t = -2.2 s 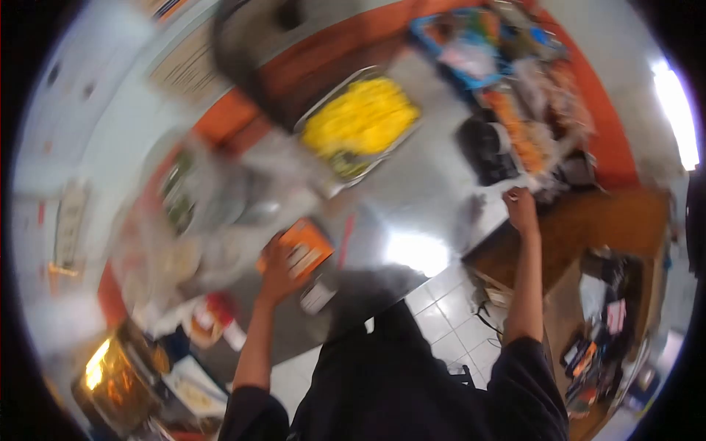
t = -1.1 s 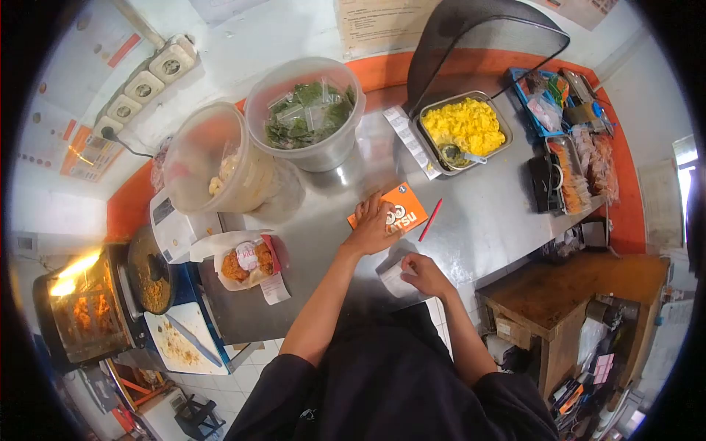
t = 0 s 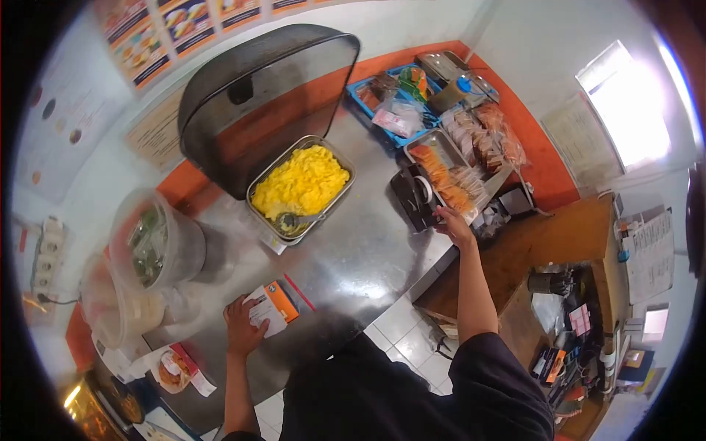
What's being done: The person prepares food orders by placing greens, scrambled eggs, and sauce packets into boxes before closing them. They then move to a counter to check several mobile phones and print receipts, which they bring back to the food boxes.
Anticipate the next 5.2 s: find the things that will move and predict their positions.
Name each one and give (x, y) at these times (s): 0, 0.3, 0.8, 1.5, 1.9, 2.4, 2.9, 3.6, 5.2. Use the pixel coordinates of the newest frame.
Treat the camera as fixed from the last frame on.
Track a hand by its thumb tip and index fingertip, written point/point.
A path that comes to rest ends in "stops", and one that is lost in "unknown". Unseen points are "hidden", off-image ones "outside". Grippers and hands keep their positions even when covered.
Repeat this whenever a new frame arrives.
orange Katsu box: (270, 309) (276, 306) (265, 310) (267, 318) (350, 367) (524, 348) (541, 356) stops
open red box of fried chicken: (174, 369) (174, 369) (174, 369) (174, 369) (174, 369) (174, 369) (174, 369) (176, 365) (244, 327)
white paper receipt: (265, 312) (265, 311) (265, 312) (269, 317) (331, 355) (521, 348) hidden hidden hidden
left hand: (266, 323)/(254, 302) (268, 323)/(255, 302) (267, 322)/(254, 303) (268, 340)/(252, 310) (334, 389)/(323, 341) (425, 381)/(432, 348) (384, 387)/(377, 362) (168, 391)/(160, 385) unknown
right hand: (438, 209)/(435, 214) (437, 229)/(437, 232) (296, 306)/(297, 303) (289, 309)/(291, 302) (358, 356)/(350, 342) (516, 361)/(514, 358) (485, 350)/(484, 353) (222, 395)/(213, 389) unknown

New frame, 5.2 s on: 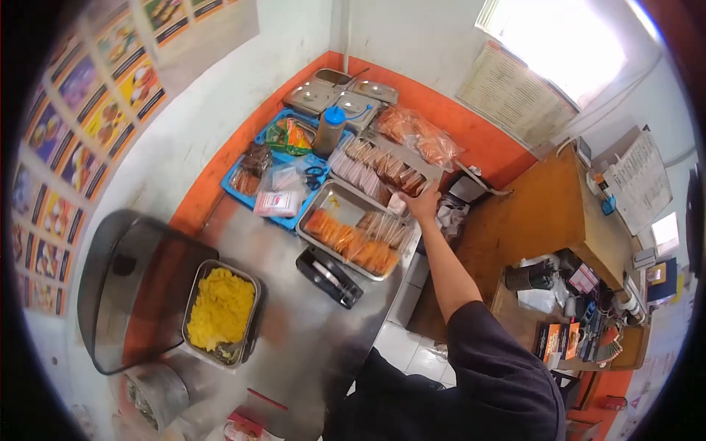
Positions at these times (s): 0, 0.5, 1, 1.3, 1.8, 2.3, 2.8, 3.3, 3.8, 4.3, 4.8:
red pen: (267, 399) (267, 399) (267, 399) (267, 399) (267, 399) (262, 399) (273, 431) (278, 433) outside outside outside
clear packet of brown sauce: (415, 185) (417, 179) (363, 227) (299, 283) outside outside outside stops

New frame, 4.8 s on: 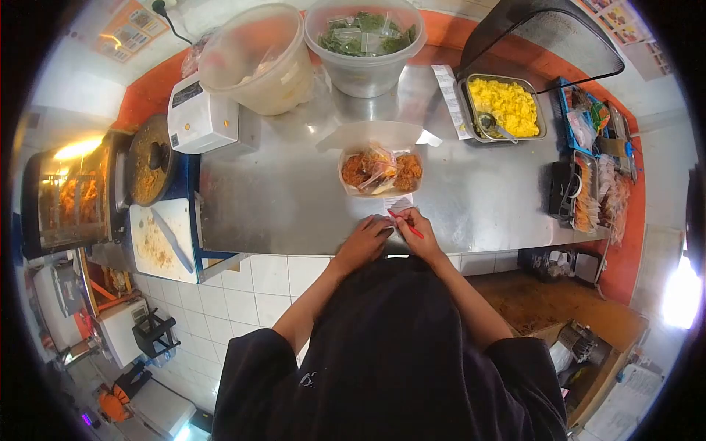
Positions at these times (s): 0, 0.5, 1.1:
red pen: (406, 224) (410, 224) (462, 145)
left hand: (382, 245)/(392, 230) (381, 244)/(391, 231) (367, 170)/(356, 131)
right hand: (400, 218)/(399, 217) (405, 216)/(404, 218) (421, 165)/(422, 123)

